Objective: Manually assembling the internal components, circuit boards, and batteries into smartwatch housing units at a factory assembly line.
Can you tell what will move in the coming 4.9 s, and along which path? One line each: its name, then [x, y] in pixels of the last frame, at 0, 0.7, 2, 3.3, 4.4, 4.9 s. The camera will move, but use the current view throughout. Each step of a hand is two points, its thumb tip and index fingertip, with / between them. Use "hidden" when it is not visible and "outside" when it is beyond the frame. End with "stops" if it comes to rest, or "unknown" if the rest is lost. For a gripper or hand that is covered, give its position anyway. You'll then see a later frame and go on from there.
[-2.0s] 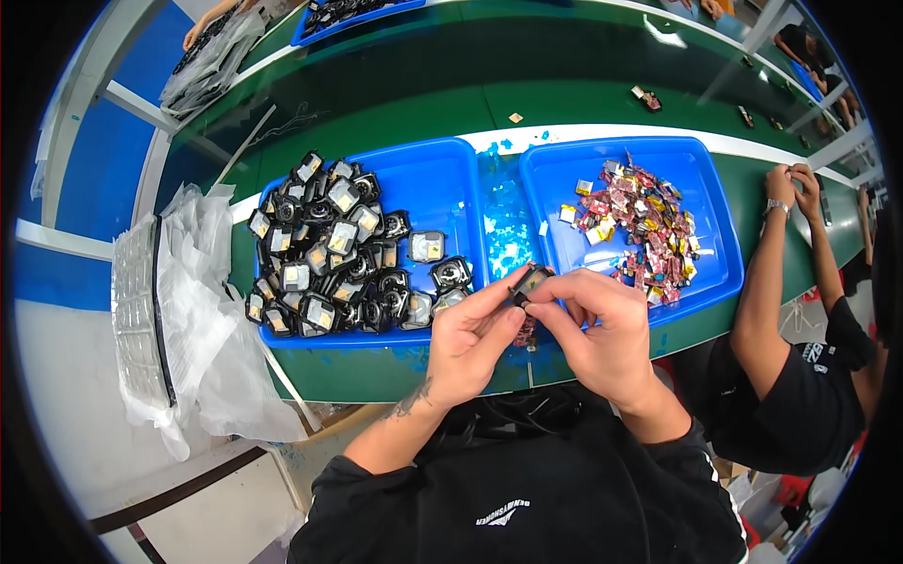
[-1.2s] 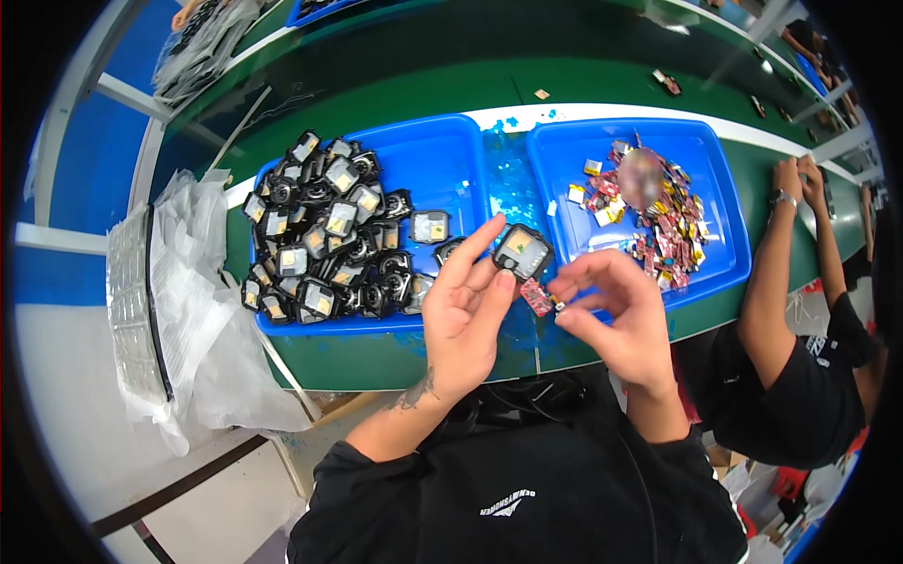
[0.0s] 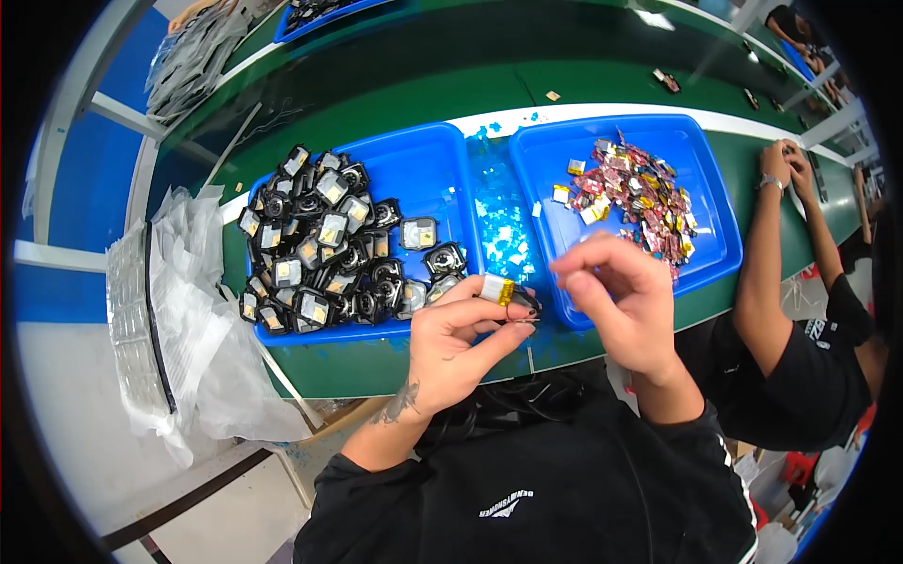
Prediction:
black smartwatch housing: [519, 300] [502, 295] [468, 284] [594, 62] stops
red circuit board with battery: [514, 298] [524, 293] [473, 282] [587, 55] stops
black smartwatch housing: hidden hidden hidden [472, 280] [497, 267] [501, 281]
left hand: [524, 329]/[526, 309] [520, 316]/[524, 295] [499, 298]/[467, 249] [467, 263]/[450, 224] [509, 267]/[517, 271] [517, 289]/[518, 292]
right hand: [565, 281]/[557, 262] [539, 308]/[547, 284] [510, 285]/[512, 251] [540, 250]/[538, 233] [635, 205]/[647, 194] [658, 197]/[663, 185]

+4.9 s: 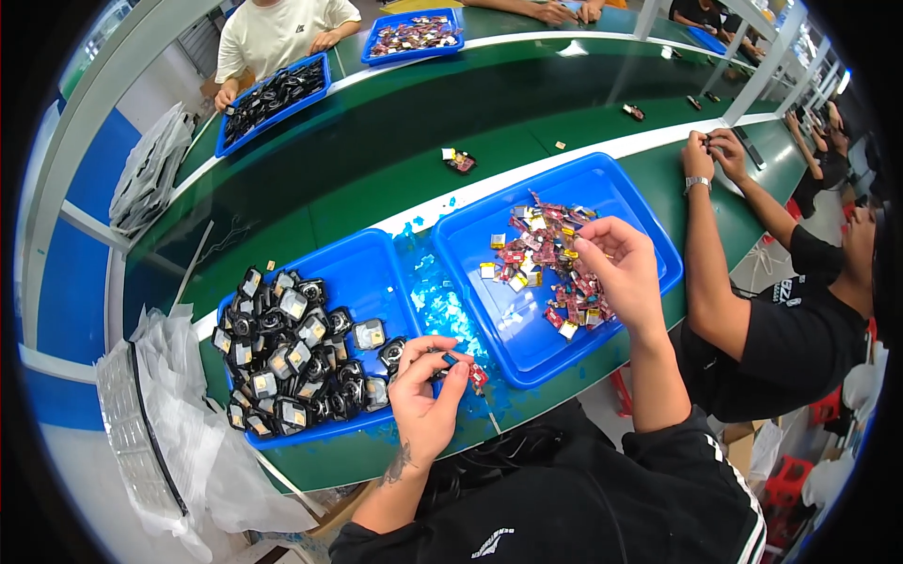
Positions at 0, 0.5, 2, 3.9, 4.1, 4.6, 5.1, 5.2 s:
black smartwatch housing: [447, 362] [448, 372] hidden [474, 386] [454, 392] [440, 370] [447, 350] [446, 358]
red circuit board with battery: [477, 375] [481, 378] [511, 408] [509, 400] [494, 392] [487, 361] [470, 390] [472, 388]
left hand: [463, 366]/[465, 368] [468, 367]/[470, 373] [504, 403]/[502, 398] [493, 379]/[492, 372] [481, 381]/[483, 377] [449, 374]/[455, 344] [450, 371]/[444, 330] [442, 362]/[439, 330]

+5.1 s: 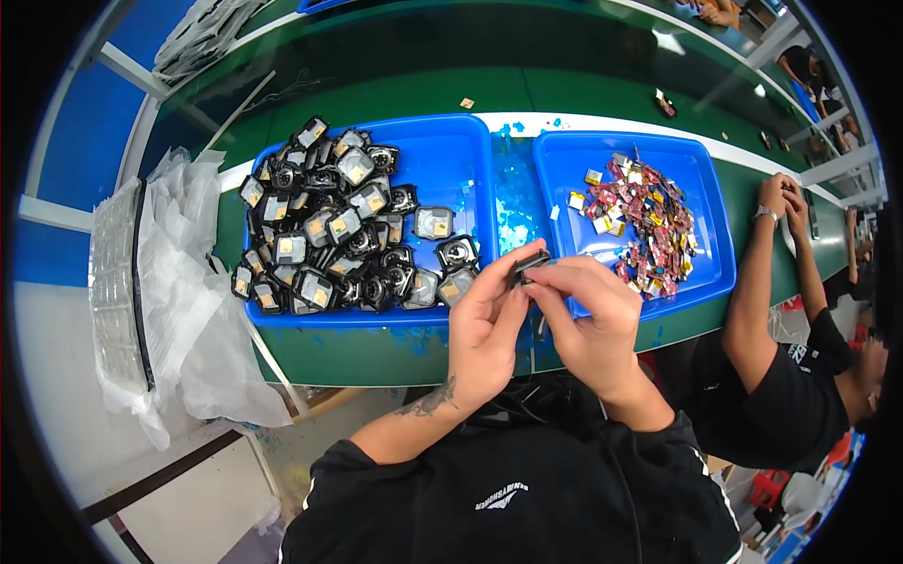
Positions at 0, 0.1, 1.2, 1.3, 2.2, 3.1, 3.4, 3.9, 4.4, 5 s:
black smartwatch housing: [529, 268] [520, 276] [546, 285] [548, 290] [478, 255] [509, 311] [508, 323] [522, 317] [519, 310] [506, 312]
red circuit board with battery: [540, 319] [537, 317] [535, 334] [538, 336] [471, 305] [520, 333] [522, 337] [510, 340] [508, 341] [498, 336]
left hand: [523, 291]/[530, 245] [515, 279]/[521, 244] [526, 316]/[531, 273] [527, 320]/[537, 278] [463, 266]/[480, 238] [492, 334]/[509, 318] [497, 347]/[505, 332] [514, 349]/[526, 330] [514, 341]/[517, 285] [509, 335]/[511, 277]
right hand: [538, 283]/[539, 271] [544, 292]/[544, 277] [544, 303]/[557, 298] [543, 307]/[569, 311] [541, 277]/[540, 258] [529, 328]/[527, 329] [537, 328]/[536, 327] [533, 343]/[542, 326] [537, 335]/[556, 297] [537, 333]/[558, 274]

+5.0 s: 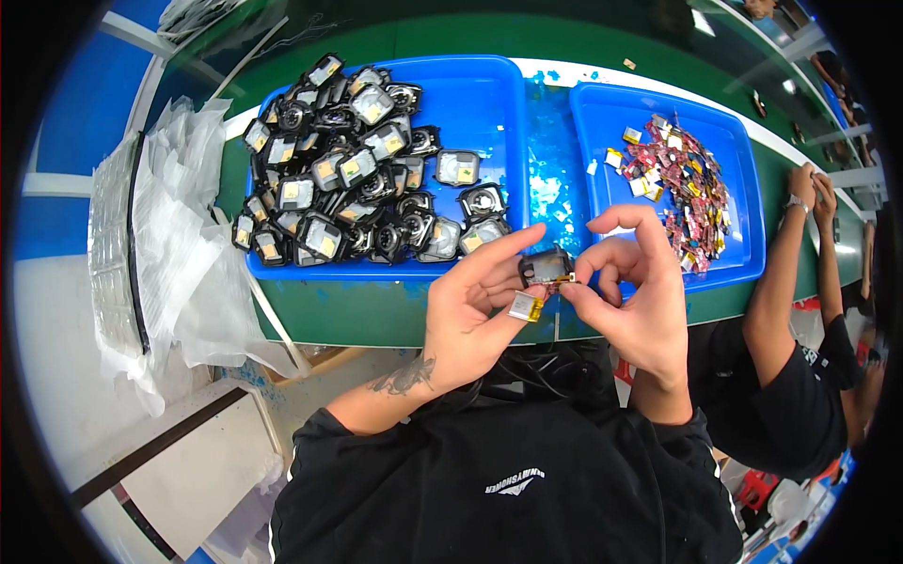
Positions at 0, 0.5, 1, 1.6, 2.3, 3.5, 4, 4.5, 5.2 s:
black smartwatch housing: [546, 268] [537, 257] [490, 239] [580, 77] [678, 23] stops
red circuit board with battery: [538, 296] [527, 277] [482, 260] [578, 99] [669, 18] stops
black smartwatch housing: hidden hidden hidden hidden [361, 185] [529, 170] [584, 218] [537, 195] [528, 203]
red circuit board with battery: hidden hidden hidden hidden hidden [639, 220] [614, 245] [567, 228] [588, 265]
left hand: [535, 297]/[541, 232] [544, 285]/[527, 217] [513, 259]/[492, 214] [350, 231]/[320, 200] [378, 178]/[374, 165] [542, 205]/[557, 181] [597, 267]/[606, 243] [554, 221]/[556, 209] [535, 203]/[536, 181]
right hand: [566, 297]/[593, 232] [570, 273]/[591, 240] [569, 254]/[567, 225] [598, 97]/[597, 83] [652, 79]/[652, 73] [672, 240]/[675, 224] [623, 249]/[631, 240] [597, 221]/[583, 172] [600, 267]/[599, 246]

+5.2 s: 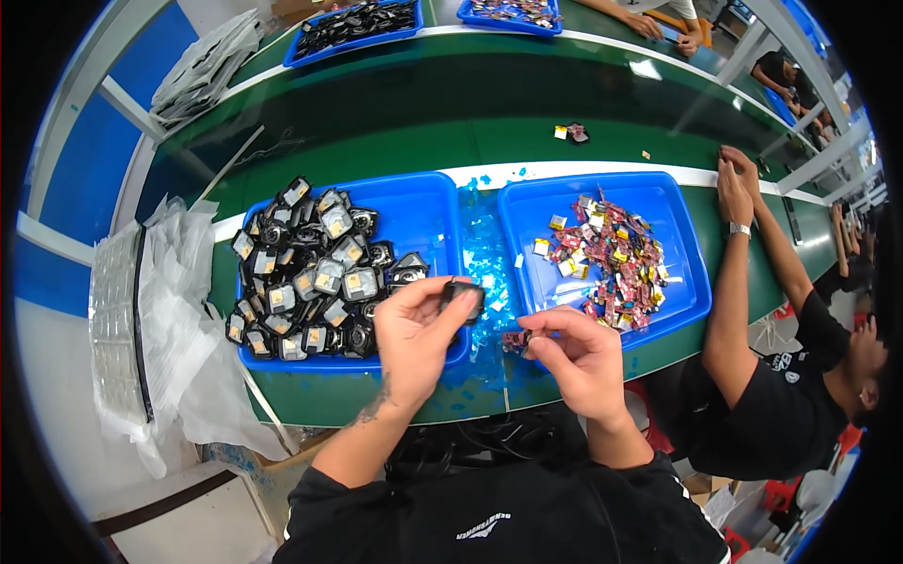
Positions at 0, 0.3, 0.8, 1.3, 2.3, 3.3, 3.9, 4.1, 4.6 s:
black smartwatch housing: [463, 299] [509, 310] [518, 311] [516, 322] [497, 321] [501, 340] [497, 338] [498, 339] [500, 177]
red circuit board with battery: [519, 343] [521, 348] [515, 351] [508, 358] [511, 345] [503, 344] [502, 338] [499, 339] [488, 178]
left hand: [469, 298]/[468, 280] [509, 316]/[512, 290] [506, 334]/[514, 301] [505, 349]/[511, 315] [503, 342]/[520, 320] [501, 351]/[513, 344] [506, 354]/[508, 313] [503, 355]/[501, 307] [409, 299]/[405, 267]
right hand: [530, 343]/[527, 326] [534, 328]/[539, 316] [529, 328]/[530, 318] [521, 337]/[543, 334] [534, 346]/[545, 321] [544, 346]/[544, 340] [527, 344]/[544, 308] [521, 341]/[539, 303] [518, 183]/[520, 151]

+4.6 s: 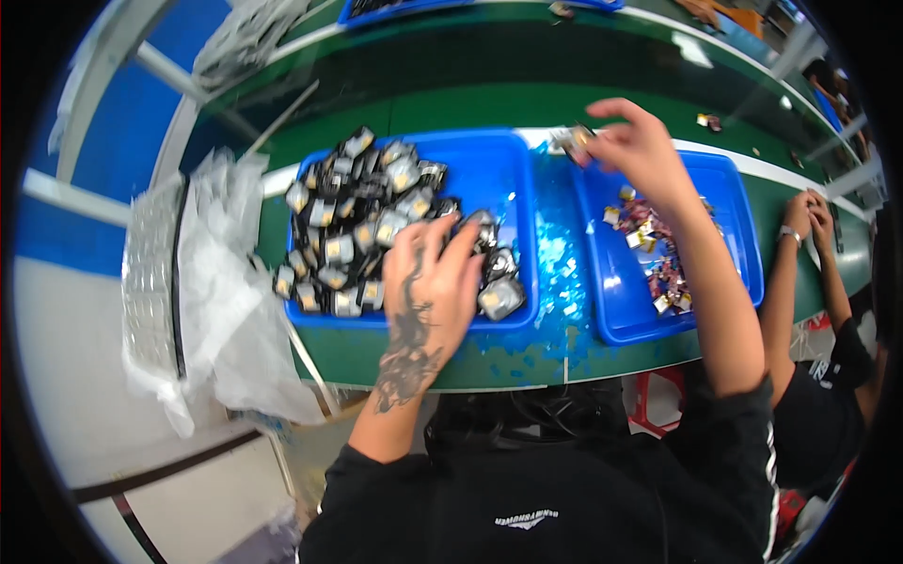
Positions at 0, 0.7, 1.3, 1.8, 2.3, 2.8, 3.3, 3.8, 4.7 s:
black smartwatch housing: [578, 142] [646, 106] stops
red circuit board with battery: [567, 142] [640, 100] stops
black smartwatch housing: hidden [512, 259] [558, 261] [547, 258] [559, 241] [602, 262] [604, 270] [599, 267] [588, 300]
red circuit board with battery: hidden hidden [673, 226] [648, 291] [612, 303] [596, 308] [596, 315] [587, 304] [585, 316]
left hand: [475, 262]/[474, 228] [519, 250]/[506, 236] [551, 266]/[551, 235] [566, 262]/[555, 227] [557, 238]/[553, 220] [591, 289]/[591, 244] [588, 297]/[596, 257] [575, 284]/[571, 236] [590, 326]/[595, 309]
right hand: [588, 153]/[590, 121] [530, 263]/[523, 250] [682, 224]/[685, 215] [658, 280]/[659, 264] [631, 301]/[632, 287] [611, 284]/[612, 270] [605, 288]/[615, 281] [596, 312]/[615, 266] [629, 309]/[632, 289]

